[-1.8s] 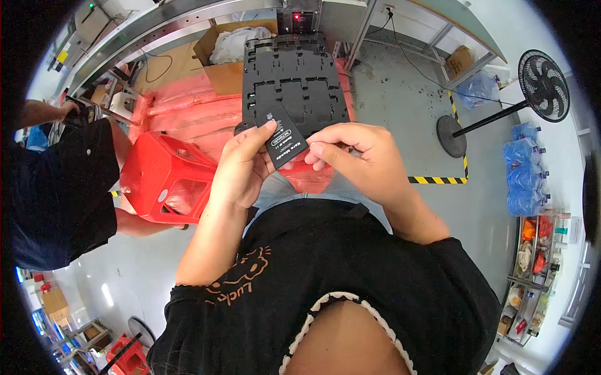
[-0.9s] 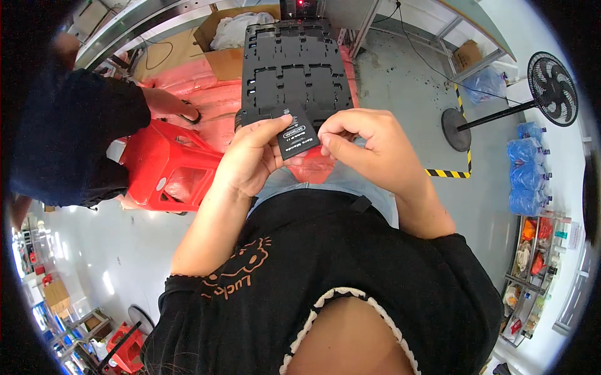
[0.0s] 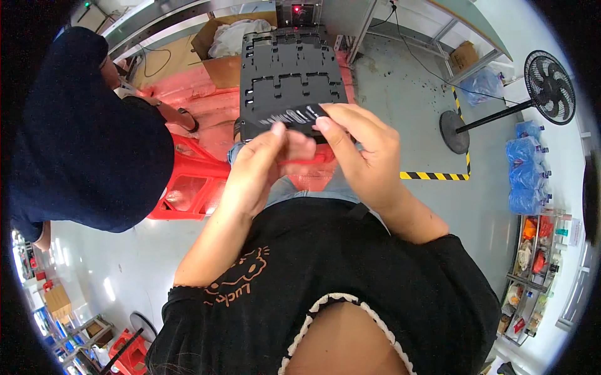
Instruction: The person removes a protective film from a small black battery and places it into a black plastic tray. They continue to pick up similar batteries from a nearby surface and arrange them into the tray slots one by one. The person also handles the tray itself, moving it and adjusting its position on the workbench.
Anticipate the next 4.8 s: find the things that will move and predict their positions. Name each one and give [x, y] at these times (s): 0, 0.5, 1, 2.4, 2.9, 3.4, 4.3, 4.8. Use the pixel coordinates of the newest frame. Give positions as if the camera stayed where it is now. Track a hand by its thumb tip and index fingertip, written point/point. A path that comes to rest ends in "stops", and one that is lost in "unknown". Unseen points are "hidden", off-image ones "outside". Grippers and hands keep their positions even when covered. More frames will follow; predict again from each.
black phone battery: [289, 118] [310, 138] [315, 145] [321, 176] [324, 179] [325, 191] [326, 197] [330, 198]
left hand: [278, 128]/[301, 137] [290, 142]/[292, 139] [292, 151]/[294, 147] [287, 180]/[288, 175] [288, 170]/[288, 171] [293, 180]/[294, 179] [292, 180]/[293, 179] [294, 185]/[299, 183]
right hand: [325, 122]/[323, 109] [334, 141]/[324, 128] [334, 147]/[325, 133] [322, 167]/[317, 158] [325, 164]/[320, 157] [325, 167]/[317, 161] [323, 174]/[317, 166] [329, 177]/[321, 170]

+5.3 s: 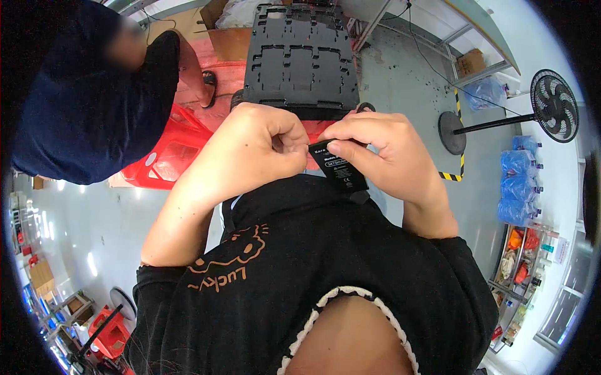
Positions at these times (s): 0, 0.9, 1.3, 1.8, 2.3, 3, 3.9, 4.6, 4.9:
black phone battery: [339, 167] [337, 152] [336, 153] [335, 163] [338, 152] [341, 148] [318, 130] [328, 138] [326, 141]
left hand: [296, 152]/[295, 152] [296, 127]/[301, 124] [296, 131]/[299, 133] [298, 146]/[299, 151] [305, 132]/[308, 135] [312, 127]/[315, 119] [290, 98]/[296, 95] [296, 105]/[307, 99] [298, 102]/[310, 102]
right hand: [337, 146]/[331, 137] [340, 131]/[333, 121] [339, 133]/[332, 123] [333, 146]/[327, 138] [340, 136]/[334, 125] [347, 124]/[336, 115] [348, 116]/[333, 93] [351, 109]/[340, 101] [350, 110]/[339, 104]

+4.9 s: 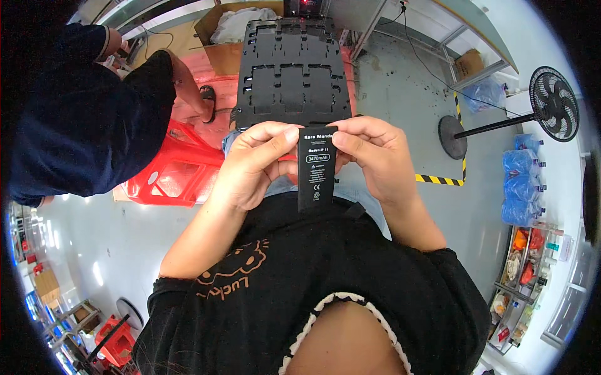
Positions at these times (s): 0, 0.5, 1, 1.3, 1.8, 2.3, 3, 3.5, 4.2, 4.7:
black phone battery: [316, 167] [313, 156] [298, 170] [321, 108] [318, 86] [328, 100] [248, 41] [260, 44] stops
black phone battery: hidden hidden hidden hidden hidden outside [301, 9] [287, 43] [287, 43] [303, 26]
left hand: [287, 129]/[300, 128] [288, 131]/[299, 128] [296, 156]/[296, 154] [290, 139]/[289, 118] [310, 118]/[314, 93] [330, 132]/[332, 105] [229, 51]/[238, 53] [257, 53]/[248, 57] [268, 56]/[264, 43] [271, 54]/[264, 41]
right hand: [339, 135]/[328, 128] [336, 136]/[328, 126] [319, 168]/[309, 156] [345, 108]/[341, 98] [336, 122]/[328, 109] outside [317, 4]/[314, 12] [287, 52]/[305, 43] [295, 62]/[281, 40] [317, 16]/[314, 15]

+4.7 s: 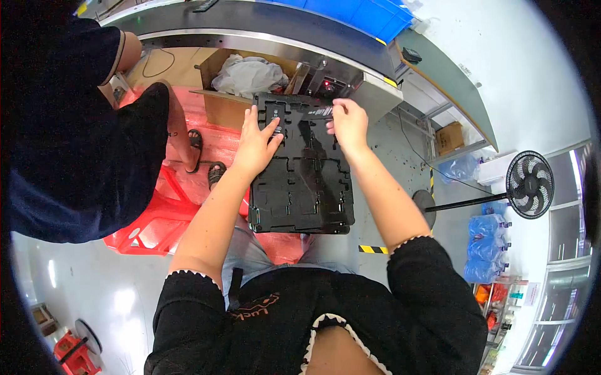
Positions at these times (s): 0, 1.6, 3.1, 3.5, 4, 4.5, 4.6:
black phone battery: [319, 113] [308, 127] stops
black phone battery: [205, 5] [205, 5] [395, 35] [333, 129] stops
left hand: [280, 137]/[275, 118] [275, 138]/[275, 118] [276, 149]/[276, 124] [276, 152]/[274, 128] [310, 157]/[315, 132] [342, 53]/[357, 29] [354, 43]/[365, 22]
right hand: [336, 106]/[332, 102] [332, 153]/[347, 139] [387, 49]/[389, 59] [324, 150]/[335, 160] [370, 195]/[367, 207] [340, 197]/[344, 201] [336, 205]/[340, 208]

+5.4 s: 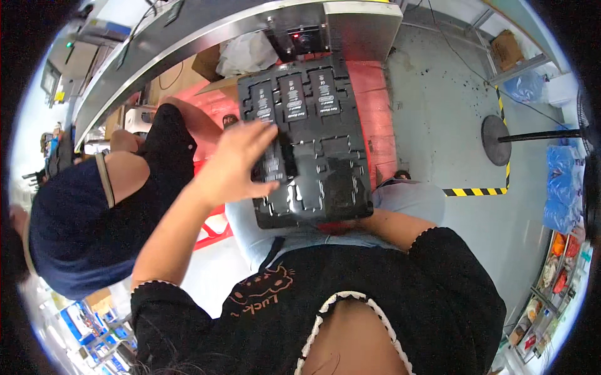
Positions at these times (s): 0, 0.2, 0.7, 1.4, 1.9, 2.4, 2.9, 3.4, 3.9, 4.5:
black phone battery: [273, 157] [279, 166] [280, 161] [273, 177] [273, 177] [273, 177] [273, 177] [273, 177] [273, 177] hidden
black phone battery: [171, 27] [171, 27] [171, 27] [252, 69] [356, 148] [340, 169] [341, 167] [341, 167] [341, 167] hidden
black phone battery: [174, 12] [174, 12] [174, 12] hidden hidden [300, 175] [310, 168] [312, 173] [312, 173] hidden
black phone battery: [122, 56] [122, 56] [122, 56] hidden hidden hidden hidden outside [351, 1] [347, 115]
black plastic slotted tray: hidden [138, 52] [138, 52] [138, 52] [138, 52] [138, 52] [138, 52] [138, 52] [198, 47] [310, 163]
left hand: [271, 178]/[276, 123] [277, 196]/[278, 153] [279, 178]/[279, 141] outside outside [299, 198]/[312, 148] [326, 199]/[330, 156] [349, 197]/[348, 164] [202, 42]/[208, 41] [257, 154]/[242, 143]
right hand: [327, 217]/[333, 205] [351, 220]/[356, 204] [363, 10]/outside outside [357, 134]/[354, 104] [345, 163]/[335, 138] [364, 119]/[361, 96] outside outside [360, 129]/[351, 122]

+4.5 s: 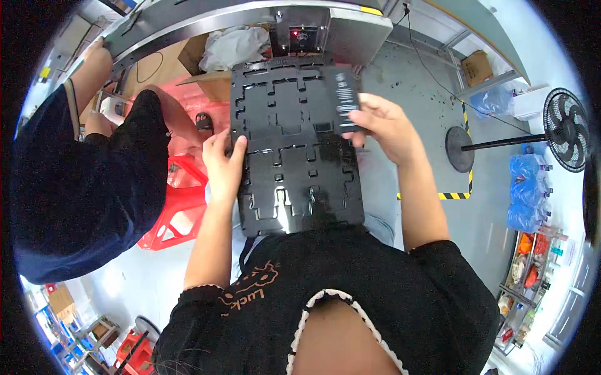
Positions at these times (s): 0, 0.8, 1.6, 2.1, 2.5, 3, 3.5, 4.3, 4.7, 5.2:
black phone battery: [345, 98] [258, 93] [256, 88] stops
black phone battery: hidden outside outside [315, 59] [313, 89] [315, 82] stops
black phone battery: hidden [165, 2] [165, 2] [224, 38] [287, 90] [288, 84] stops
black phone battery: hidden [113, 33] [113, 33] [113, 33] [113, 33] [113, 33] [113, 33] hidden hidden [299, 166]
black phone battery: hidden hidden outside outside outside outside outside hidden hidden [280, 24]
black plastic slotted tray: [296, 148] [297, 131] [289, 128] stops
left hand: [242, 140]/[226, 128] [249, 118]/[235, 105] outside outside [287, 114]/[295, 70] [295, 112]/[293, 69] [324, 113]/[325, 80] outside outside [274, 30]/[274, 1]
right hand: [353, 113]/[343, 109] [265, 119]/[261, 105] outside [319, 54]/[306, 47] [320, 109]/[305, 79] [322, 102]/[320, 87] outside outside outside [297, 136]/[287, 122]

